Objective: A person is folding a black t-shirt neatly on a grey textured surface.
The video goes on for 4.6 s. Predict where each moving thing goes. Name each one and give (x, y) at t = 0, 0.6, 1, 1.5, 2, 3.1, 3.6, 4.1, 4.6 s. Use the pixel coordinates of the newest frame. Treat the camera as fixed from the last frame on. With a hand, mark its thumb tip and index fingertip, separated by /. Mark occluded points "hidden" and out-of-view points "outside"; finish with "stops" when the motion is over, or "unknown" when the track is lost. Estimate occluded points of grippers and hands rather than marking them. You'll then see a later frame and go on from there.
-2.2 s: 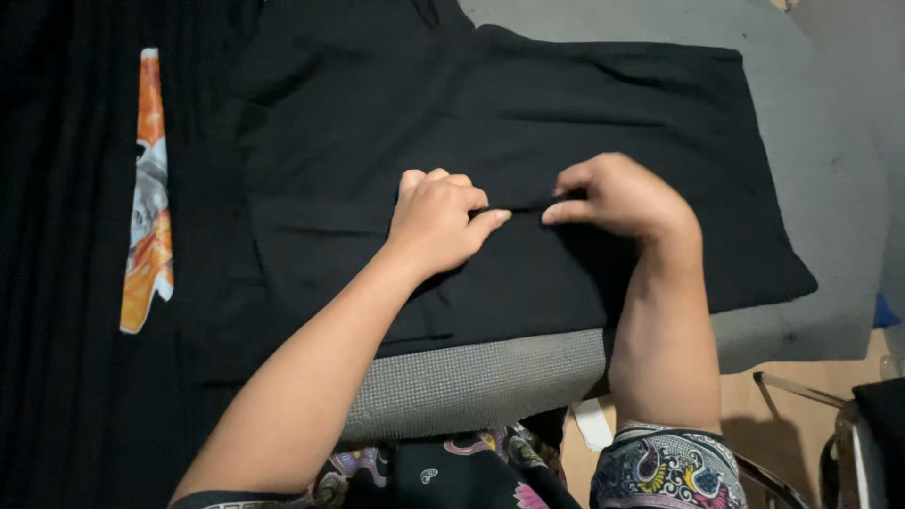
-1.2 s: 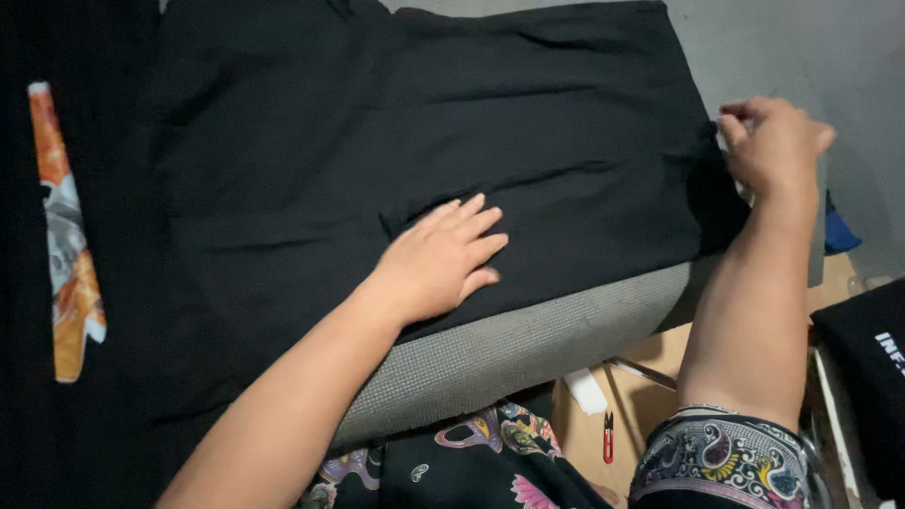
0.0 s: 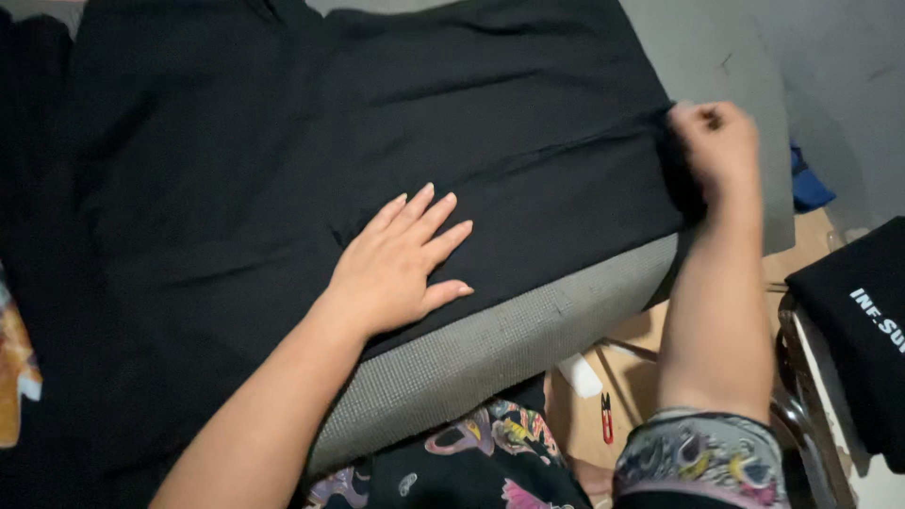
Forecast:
black t-shirt: (389, 163) (393, 161) (404, 167) (399, 154) (396, 160) (365, 168) (378, 206) (362, 172) (356, 175)
left hand: (467, 291)/(470, 225) (466, 287)/(469, 222) (467, 287)/(468, 223) (470, 306)/(472, 220) (470, 308)/(474, 223) (313, 219)/(259, 166) (102, 171)/(85, 167) (190, 220)/(166, 159) (164, 250)/(164, 167)
right hand: (675, 110)/(685, 120) (708, 124)/(721, 159) (705, 121)/(714, 133) (720, 127)/(733, 136) (712, 132)/(716, 137) (341, 153)/(336, 146) (295, 257)/(294, 241) (355, 201)/(383, 188) (362, 224)/(384, 221)

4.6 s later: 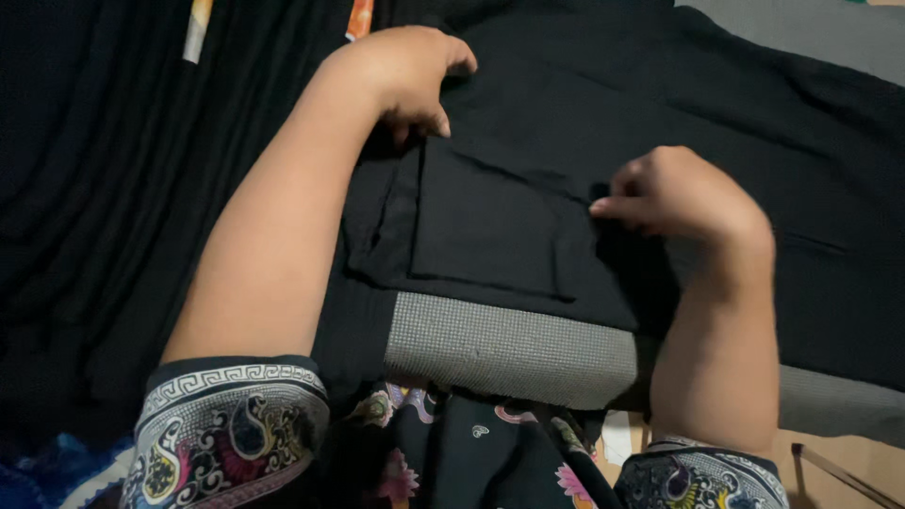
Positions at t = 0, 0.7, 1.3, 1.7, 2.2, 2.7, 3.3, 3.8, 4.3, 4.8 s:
black t-shirt: (636, 170) (668, 141) (636, 170) (640, 195) (674, 221) (662, 190) (662, 180) stops
left hand: (434, 133)/(473, 63) (496, 160)/(522, 111) (442, 158)/(429, 145) (394, 241)/(369, 255) (399, 228)/(377, 224) (545, 249)/(536, 189) (572, 218)/(542, 108) (506, 2)/outside outside outside
right hand: (597, 211)/(612, 220) (553, 252)/(558, 235) (507, 231)/(504, 207) (509, 197)/(507, 165) (544, 192)/(538, 157) (611, 217)/(627, 206) (598, 186)/(601, 157) (617, 180)/(622, 135) (634, 163)/(635, 133) (677, 99)/(659, 95)

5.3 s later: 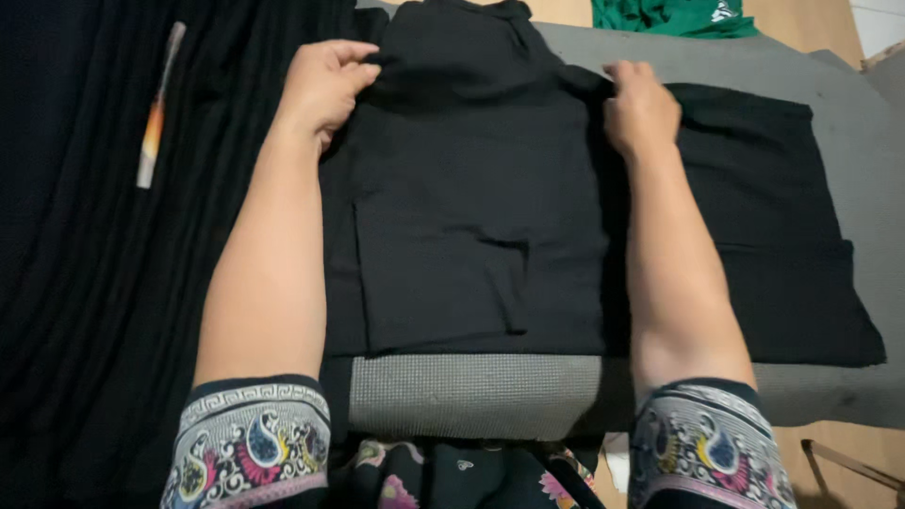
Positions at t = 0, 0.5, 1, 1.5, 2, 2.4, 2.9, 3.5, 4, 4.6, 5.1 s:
black t-shirt: (580, 212) (575, 241) (580, 260) (584, 261) (577, 256) (597, 273) (582, 262) (546, 253) (586, 260) (565, 249) (583, 250)
left hand: (378, 68)/(382, 50) (355, 157)/(371, 152) (354, 167)/(354, 142) (378, 170)/(370, 151) (422, 199)/(414, 151) (393, 199)/(398, 196) (391, 196)/(394, 189) (442, 120)/(406, 84) (444, 217)/(426, 232) (594, 242)/(581, 169) (601, 259)/(582, 158)
right hand: (618, 101)/(608, 68) (681, 226)/(682, 229) (837, 249)/(828, 218) (833, 255)/(827, 242) (844, 256)/(856, 254) outside (848, 223)/(877, 262) (840, 204)/(837, 227) (834, 205)/(836, 224) (857, 196)/(856, 207) (898, 207)/outside

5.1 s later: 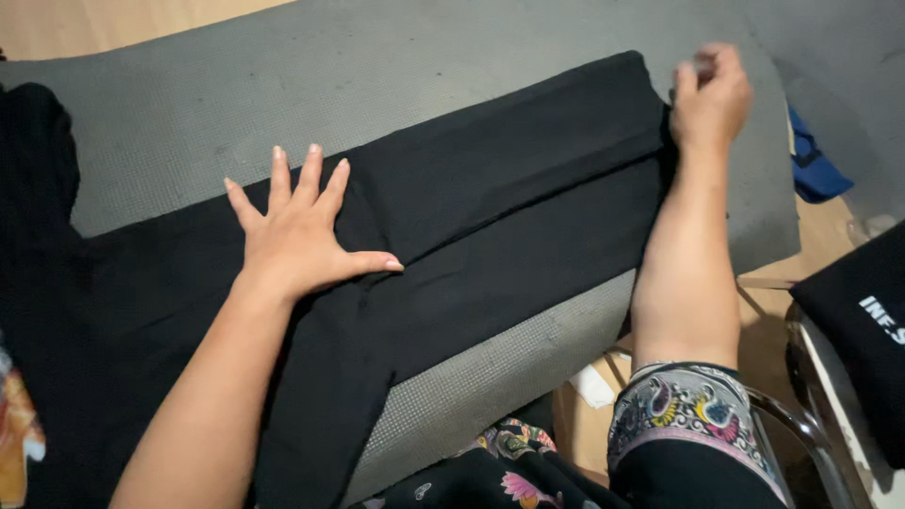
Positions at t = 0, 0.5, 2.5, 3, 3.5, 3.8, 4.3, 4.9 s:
black t-shirt: (410, 247) (407, 247) (395, 260) (403, 255) (357, 293) (371, 283) (353, 293) (359, 289)
left hand: (403, 267)/(343, 162) (400, 260)/(344, 166) (89, 201)/(97, 219) (132, 179)/(130, 197) (288, 422)/(288, 363) (306, 418)/(300, 382) (216, 357)/(225, 328) (283, 349)/(289, 341)
right hand: (686, 66)/(697, 55) (631, 75)/(659, 36) unknown

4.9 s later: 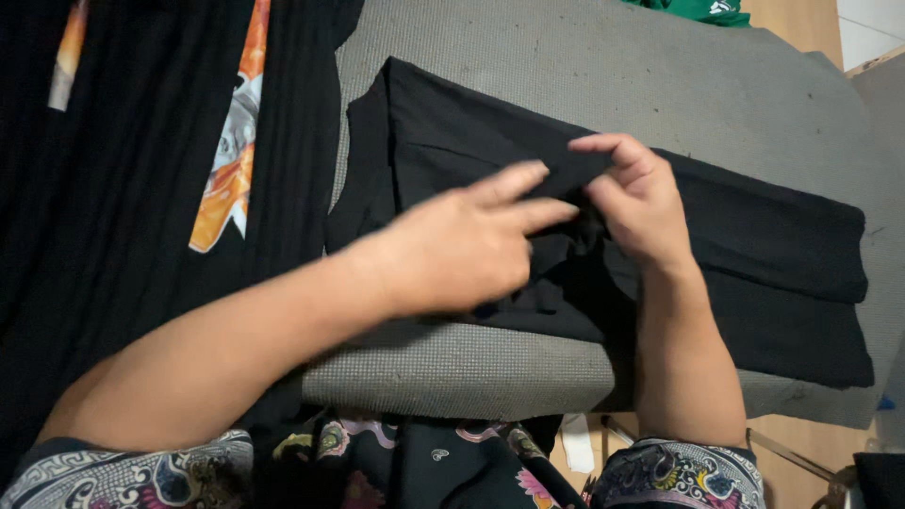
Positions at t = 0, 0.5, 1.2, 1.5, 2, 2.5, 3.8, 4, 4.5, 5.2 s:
left hand: (510, 252)/(508, 250) (475, 171)/(493, 170) (493, 190)/(460, 188) (458, 189)/(428, 166) (465, 120)/(462, 52) (475, 106)/(484, 98) (458, 101)/(459, 118) (458, 120)/(455, 121) (457, 133)/(463, 132) (424, 131)/(405, 35)
right hand: (581, 193)/(570, 154) (592, 197)/(588, 171) (584, 188)/(562, 187) (603, 199)/(633, 206) (631, 137)/(643, 106) (672, 130)/(678, 144) (610, 166)/(621, 134) (607, 175)/(633, 94) (598, 148)/(597, 124) (586, 182)/(571, 176)

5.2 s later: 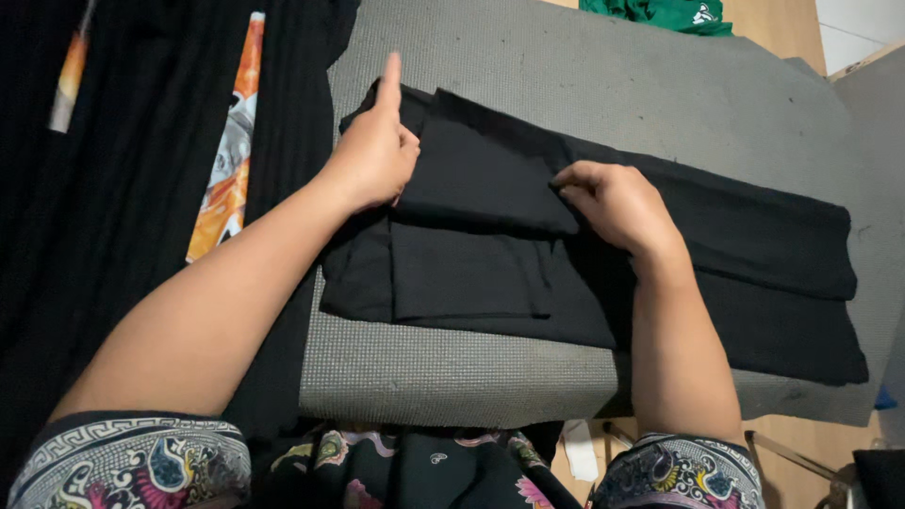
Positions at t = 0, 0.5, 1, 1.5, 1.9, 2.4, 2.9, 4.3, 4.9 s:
left hand: (415, 141)/(394, 50) (497, 268)/(484, 221) (444, 223)/(454, 136) (440, 245)/(451, 133) (440, 137)/(439, 73) (423, 152)/(427, 81) (470, 257)/(468, 162) (398, 88)/(388, 85) (403, 220)/(415, 184)
right hand: (574, 186)/(559, 181) (511, 254)/(508, 196) (560, 175)/(565, 144) (578, 150)/(598, 143) (598, 155)/(601, 140) (569, 161)/(575, 119) (545, 199)/(544, 163) (528, 196)/(523, 170) (519, 227)/(516, 169)

